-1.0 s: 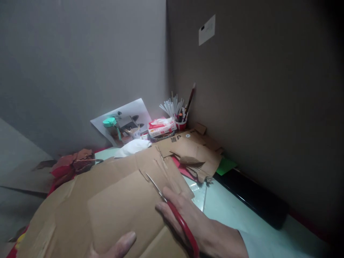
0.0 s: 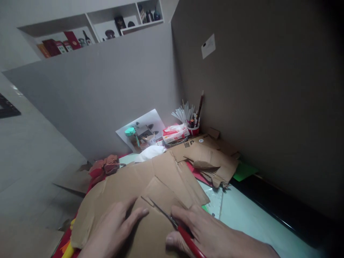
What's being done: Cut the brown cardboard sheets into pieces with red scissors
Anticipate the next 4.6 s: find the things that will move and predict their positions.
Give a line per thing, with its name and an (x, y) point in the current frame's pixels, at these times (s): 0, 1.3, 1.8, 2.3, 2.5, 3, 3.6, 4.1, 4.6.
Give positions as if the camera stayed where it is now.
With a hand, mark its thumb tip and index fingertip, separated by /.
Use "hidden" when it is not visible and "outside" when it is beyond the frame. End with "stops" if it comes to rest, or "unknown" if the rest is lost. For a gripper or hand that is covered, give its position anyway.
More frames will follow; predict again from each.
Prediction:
red-handled scissors: (179, 229) (179, 231) (179, 238) (178, 237) (176, 238) (176, 241) (177, 239) (172, 232) (170, 228)
brown cardboard sheet: (149, 235) (153, 235) (150, 236) (150, 238) (148, 241) (147, 243) (149, 248) (147, 247) (149, 249)
small brown cardboard piece: hidden (165, 200) (162, 203) (162, 204) (162, 204) (162, 207) (165, 206) (164, 203) (166, 203)
left hand: (147, 202)/(144, 213) (152, 203)/(152, 215) (150, 205)/(152, 214) (151, 205)/(145, 224) (152, 207)/(145, 225) (149, 205)/(143, 225) (154, 208)/(148, 227) (157, 206)/(151, 226) (157, 209)/(150, 229)
right hand: (169, 238)/(181, 240) (167, 244)/(186, 240) (175, 248)/(184, 246) (165, 255)/(180, 250) (166, 249)/(178, 246) (164, 256)/(179, 245) (167, 243)/(173, 243) (157, 243)/(170, 240) (152, 241)/(169, 237)

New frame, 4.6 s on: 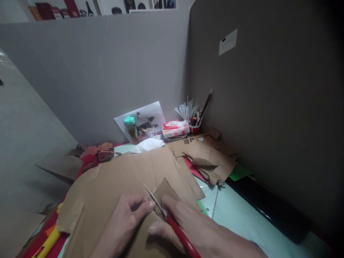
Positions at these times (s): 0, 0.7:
red-handled scissors: (169, 219) (182, 189)
brown cardboard sheet: (145, 238) (154, 236)
right hand: (150, 230)/(166, 227) (163, 198)/(170, 189)

